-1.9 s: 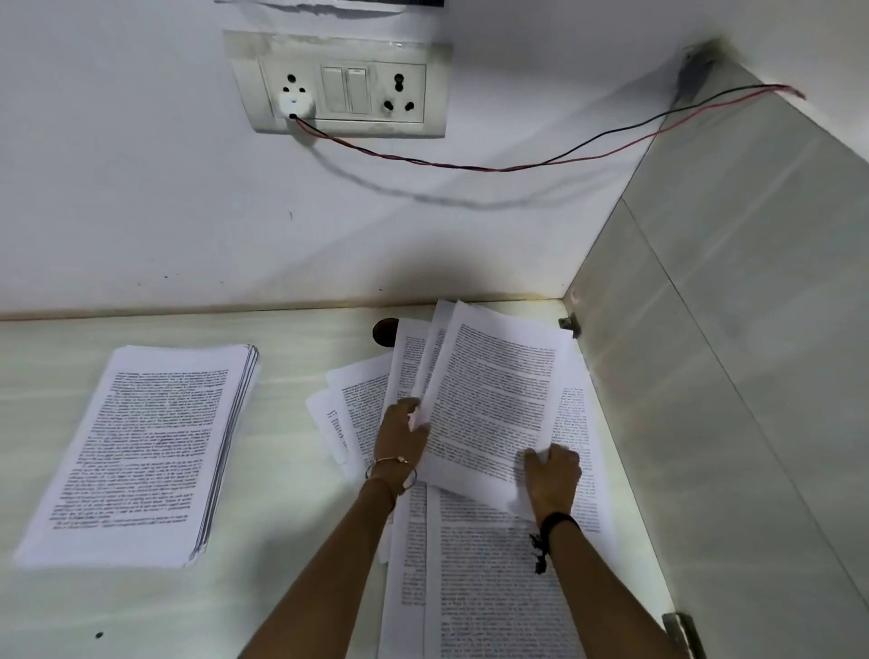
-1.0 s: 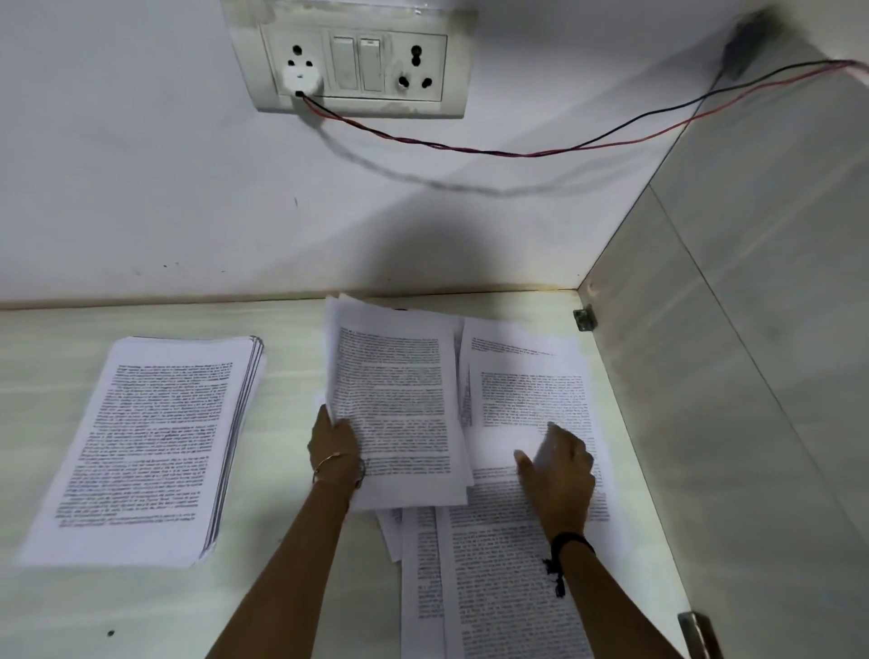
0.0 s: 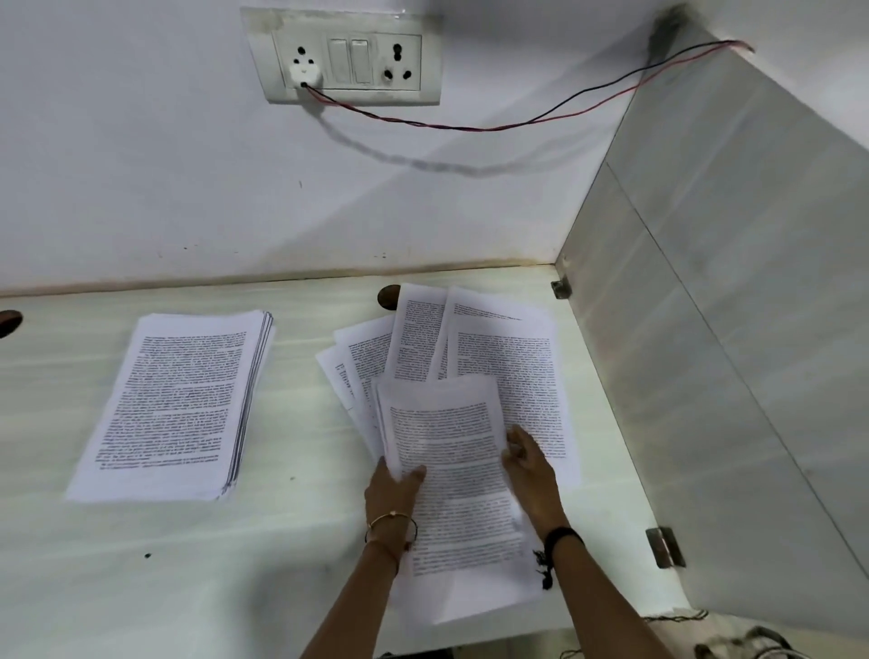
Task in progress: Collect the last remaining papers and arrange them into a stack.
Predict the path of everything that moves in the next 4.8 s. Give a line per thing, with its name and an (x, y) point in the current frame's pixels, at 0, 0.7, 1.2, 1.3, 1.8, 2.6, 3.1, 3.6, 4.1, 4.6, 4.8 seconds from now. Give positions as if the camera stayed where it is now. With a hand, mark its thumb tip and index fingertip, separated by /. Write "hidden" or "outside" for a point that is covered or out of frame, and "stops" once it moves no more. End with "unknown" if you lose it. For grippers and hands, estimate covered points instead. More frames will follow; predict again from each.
loose printed sheets: (455, 492) (493, 403) (471, 391) (459, 394) (419, 411) (411, 427) (378, 444) (357, 411) (418, 419) (418, 414) (386, 414)
left hand: (425, 466)/(401, 457) (444, 395)/(442, 379) (445, 368)/(439, 364) (427, 379)/(425, 390) (387, 398)/(354, 393) (356, 446)/(335, 454) (339, 439)/(326, 453) (351, 436)/(347, 437) (313, 416)/(299, 422) (341, 414)/(320, 415) (359, 430)/(341, 433)
right hand: (504, 454)/(508, 429) (538, 422)/(554, 406) (514, 386)/(518, 380) (503, 377)/(508, 369) (458, 383)/(455, 361) (462, 400)/(465, 382) (430, 412)/(427, 382) (462, 419)/(478, 421) (511, 421)/(525, 420) (490, 445)/(499, 439) (432, 474)/(434, 451)

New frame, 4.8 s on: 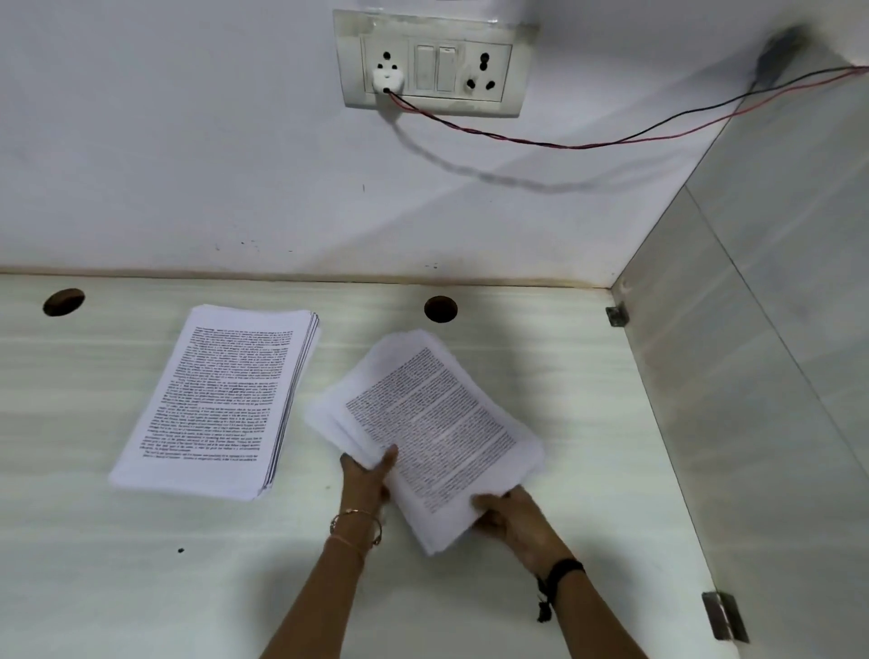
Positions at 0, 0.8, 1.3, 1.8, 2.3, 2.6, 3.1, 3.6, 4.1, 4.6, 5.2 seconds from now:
loose printed sheets: (429, 432) (428, 485) (424, 465) (425, 426) (417, 414) (414, 417) (450, 437) (469, 442) (470, 435) (410, 430) (327, 387)
left hand: (401, 447)/(380, 446) (360, 424)/(342, 429) (355, 404)/(358, 410) (373, 399)/(355, 395) (369, 440)/(350, 440) (367, 479)/(352, 474) (404, 463)/(391, 473) (384, 437)/(373, 419) (372, 410)/(360, 398) (373, 470)/(361, 444) (241, 414)/(244, 390)
right hand: (473, 502)/(475, 477) (482, 416)/(489, 395) (477, 385)/(485, 368) (472, 359)/(505, 339) (486, 438)/(489, 418) (492, 455)/(493, 441) (517, 484)/(527, 454) (553, 444)/(559, 437) (546, 454)/(543, 446) (489, 441)/(493, 441) (387, 419)/(385, 402)

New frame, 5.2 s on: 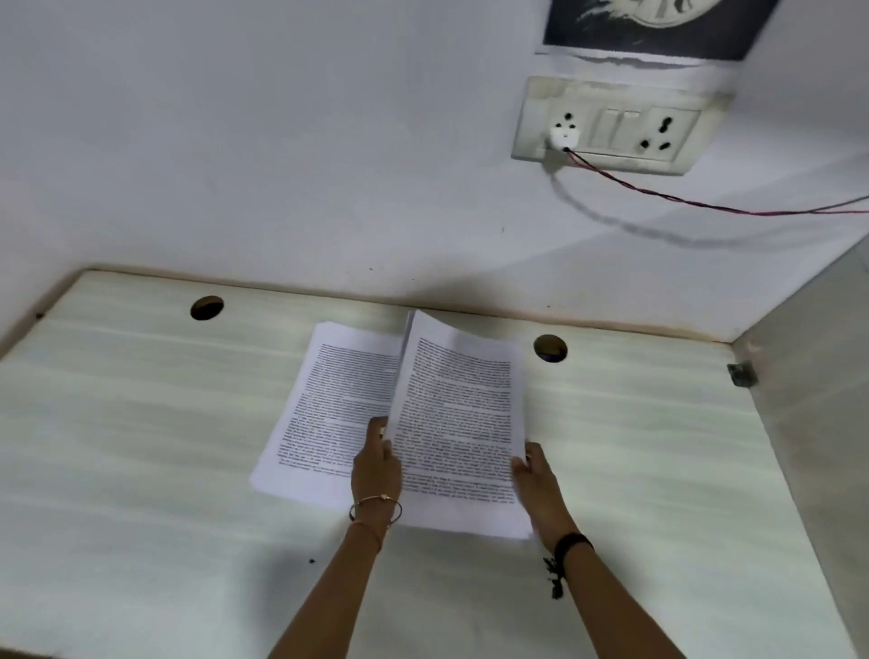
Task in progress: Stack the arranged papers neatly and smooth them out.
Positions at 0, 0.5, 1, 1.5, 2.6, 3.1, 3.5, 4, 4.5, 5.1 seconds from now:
loose printed sheets: (458, 421) (349, 413) (347, 412) (347, 386) (329, 369) (339, 367) (347, 362) (344, 353) (340, 365) (337, 312)
thick stack of printed papers: (334, 412) (334, 412) (345, 416) (348, 387) (331, 369) (341, 367) (349, 362) (346, 354) (341, 366) (339, 312)
left hand: (383, 440)/(383, 416) (281, 431)/(289, 405) (322, 403)/(314, 402) (315, 380)/(334, 370) (286, 355)/(290, 333) (306, 351)/(290, 316) (312, 340)/(270, 357) (296, 343)/(263, 356) (288, 332)/(291, 311) (293, 250)/(285, 268)
right hand: (513, 461)/(508, 442) (395, 442)/(409, 421) (395, 432)/(407, 413) (383, 390)/(397, 379) (370, 338)/(396, 323) (432, 297)/(425, 298) (391, 362)/(430, 389) (394, 365)/(416, 380) (397, 381)/(429, 397) (442, 321)/(466, 317)

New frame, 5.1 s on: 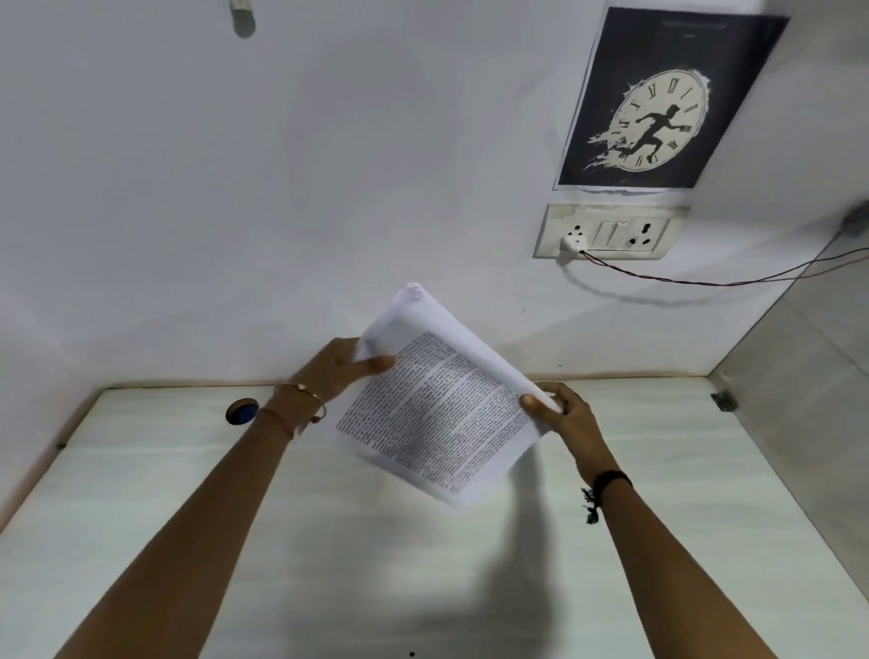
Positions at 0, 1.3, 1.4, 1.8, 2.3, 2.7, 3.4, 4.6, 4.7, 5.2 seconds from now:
loose printed sheets: (432, 405) (433, 452) (438, 460) (448, 460) (436, 440) (447, 386) (435, 434) (453, 415) (454, 409) (432, 449)
thick stack of printed papers: (432, 405) (433, 452) (438, 460) (448, 460) (436, 440) (447, 386) (435, 434) (453, 415) (454, 409) (432, 449)
left hand: (405, 361)/(383, 374) (368, 466)/(365, 450) (373, 476)/(369, 460) (429, 452)/(423, 417) (439, 403)/(430, 394) (404, 377)/(401, 368) (386, 426)/(385, 427) (397, 389)/(392, 393) (400, 390)/(392, 398) (377, 464)/(368, 460)
right hand: (522, 401)/(528, 392) (487, 455)/(495, 439) (486, 466)/(498, 447) (487, 477)/(501, 457) (504, 431)/(516, 418) (477, 389)/(479, 392) (472, 426)/(486, 443) (514, 423)/(515, 410) (510, 416)/(511, 404) (478, 456)/(485, 446)

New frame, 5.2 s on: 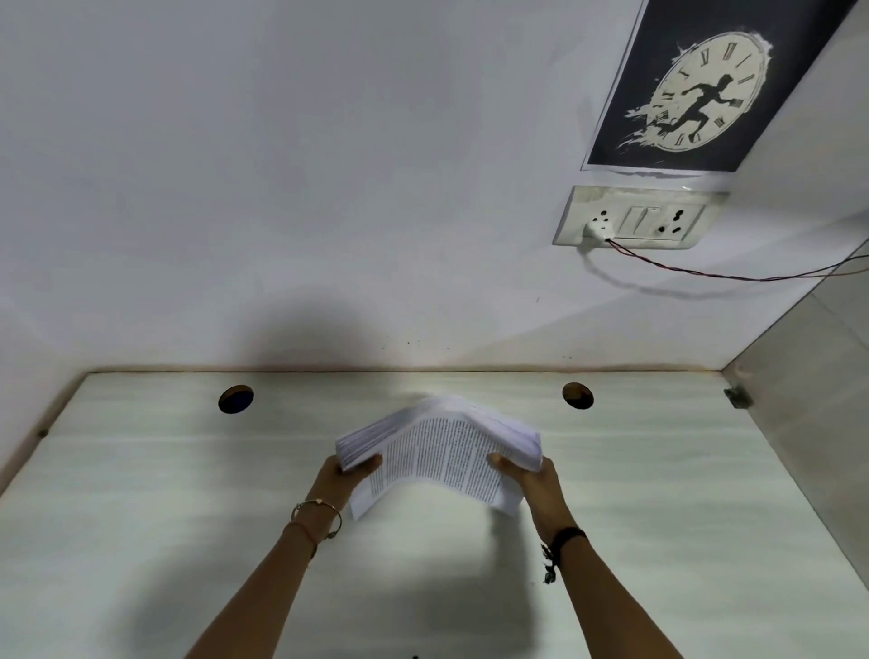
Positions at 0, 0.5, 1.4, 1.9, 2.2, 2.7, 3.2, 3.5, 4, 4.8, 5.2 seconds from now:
loose printed sheets: (440, 448) (439, 451) (437, 396) (419, 429) (427, 430) (422, 471) (428, 511) (428, 510) stops
thick stack of printed papers: (440, 448) (439, 451) (437, 396) (419, 429) (427, 430) (422, 471) (428, 511) (428, 510) stops
left hand: (381, 463)/(371, 457) (385, 448)/(376, 434) (396, 378)/(392, 370) (382, 438)/(361, 422) (376, 433)/(373, 414) (368, 445)/(362, 462) (375, 506)/(367, 476) (377, 538)/(371, 488) (379, 528)/(367, 489) stops
right hand: (490, 459)/(496, 446) (497, 467)/(501, 450) (479, 398)/(482, 377) (452, 433)/(472, 411) (469, 405)/(479, 394) (461, 452)/(462, 449) (473, 493)/(474, 499) (469, 490)/(473, 496) (429, 493)/(425, 459) (397, 492)/(381, 466) (379, 441)/(371, 417)

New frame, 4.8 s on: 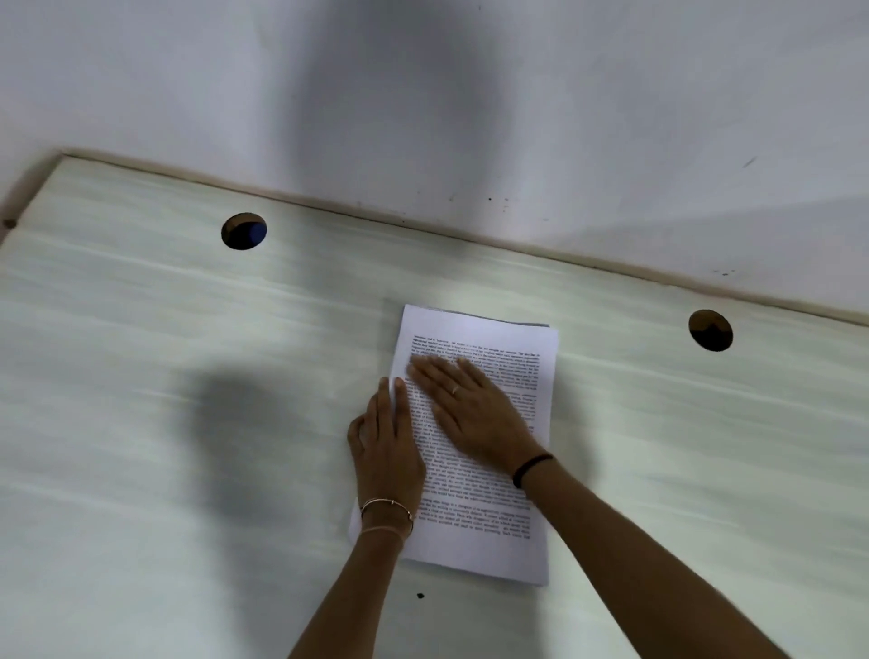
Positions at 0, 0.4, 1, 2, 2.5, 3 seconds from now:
left hand: (405, 440)/(397, 389) (410, 441)/(397, 390) (402, 441)/(397, 388) (433, 481)/(388, 419) (430, 482)/(389, 419) (411, 449)/(382, 400)
right hand: (433, 403)/(418, 364) (421, 331)/(416, 296) (488, 501)/(527, 452) (493, 507)/(515, 453) (516, 371)/(520, 333) (550, 447)/(556, 418)

